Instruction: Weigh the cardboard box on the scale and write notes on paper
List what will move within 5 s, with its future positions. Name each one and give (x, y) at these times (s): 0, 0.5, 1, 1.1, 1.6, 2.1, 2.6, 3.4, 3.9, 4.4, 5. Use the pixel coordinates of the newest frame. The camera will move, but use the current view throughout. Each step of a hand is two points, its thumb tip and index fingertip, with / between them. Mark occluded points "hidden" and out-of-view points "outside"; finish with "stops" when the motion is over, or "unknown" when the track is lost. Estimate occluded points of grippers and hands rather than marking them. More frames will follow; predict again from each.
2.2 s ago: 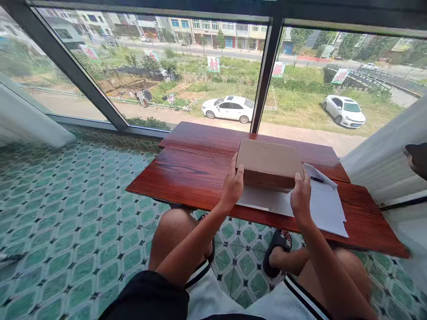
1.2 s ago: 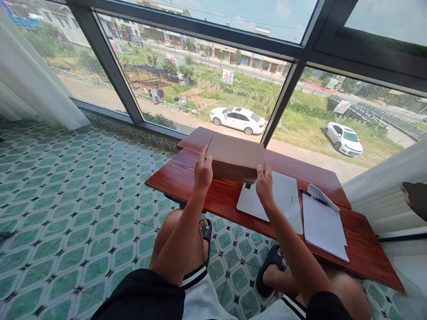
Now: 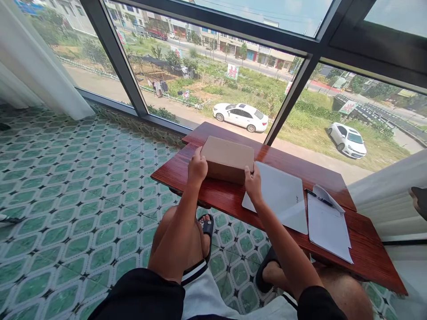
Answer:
black pen: (320, 197) (320, 197) (320, 197) (320, 197) (320, 197) (320, 197) (320, 197) (320, 197) (318, 198) (346, 208) (367, 214)
left hand: (204, 157)/(204, 147) (203, 158)/(202, 146) (212, 159)/(223, 145) (218, 160)/(230, 150) (257, 186)/(265, 186) (277, 207)/(279, 208) (287, 230)/(289, 234) (331, 269)/(338, 273) (329, 266)/(337, 267) (323, 263)/(337, 265) (329, 267)/(353, 273)
right hand: (248, 166)/(249, 160) (247, 167)/(249, 161) (250, 168)/(254, 161) (254, 168)/(257, 161) (271, 178)/(267, 178) (284, 198)/(280, 203) (297, 206)/(295, 205) (327, 202)/(321, 198) (324, 203)/(322, 201) (334, 202)/(340, 206) (344, 202)/(344, 206)

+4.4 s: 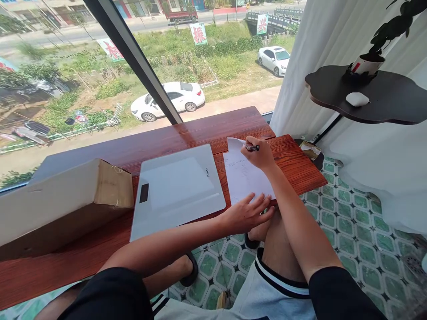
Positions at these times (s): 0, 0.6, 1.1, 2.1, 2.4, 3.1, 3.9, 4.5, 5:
black pen: (253, 148) (268, 143) (269, 150) (268, 150) (268, 149) (269, 149) (270, 148) (256, 158) (254, 163)
left hand: (260, 216)/(271, 208) (267, 214)/(285, 205) (274, 212)/(284, 204) (276, 213)/(283, 205) (275, 212)/(284, 204) (274, 213)/(284, 204) (272, 214)/(285, 204) (270, 212)/(283, 204) (269, 213)/(279, 205)
right hand: (246, 147)/(251, 149) (249, 143)/(252, 147) (251, 150)/(257, 157) (252, 151)/(259, 159) (253, 150)/(259, 158) (254, 150)/(260, 158) (256, 147)/(261, 156) (256, 147)/(249, 144) (255, 149)/(246, 147)

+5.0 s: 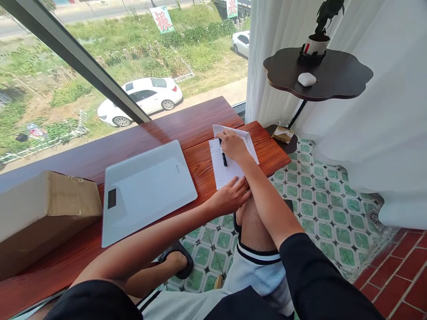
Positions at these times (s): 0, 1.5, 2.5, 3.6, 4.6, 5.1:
brown cardboard box: (41, 216) (41, 216) (41, 216) (50, 211) (66, 185) (119, 166)
black pen: (223, 153) (208, 165) stops
left hand: (242, 197)/(251, 188) outside outside outside outside outside/(2, 214)
right hand: (224, 139)/(216, 139) (198, 145)/(201, 145) (34, 206)/(79, 175) (27, 217)/(47, 199) (48, 192)/(77, 173) (122, 166)/(133, 157)

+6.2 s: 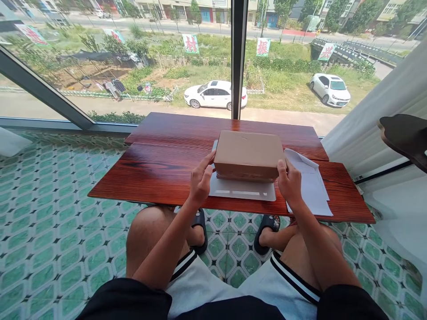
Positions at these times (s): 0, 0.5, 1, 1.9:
brown cardboard box: (249, 155) (251, 155) (251, 155) (263, 157)
left hand: (211, 166)/(216, 152) (201, 161)/(210, 152) unknown
right hand: (281, 161)/(274, 164) (297, 157)/(281, 152) (290, 157)/(273, 157) (301, 157)/(283, 157)

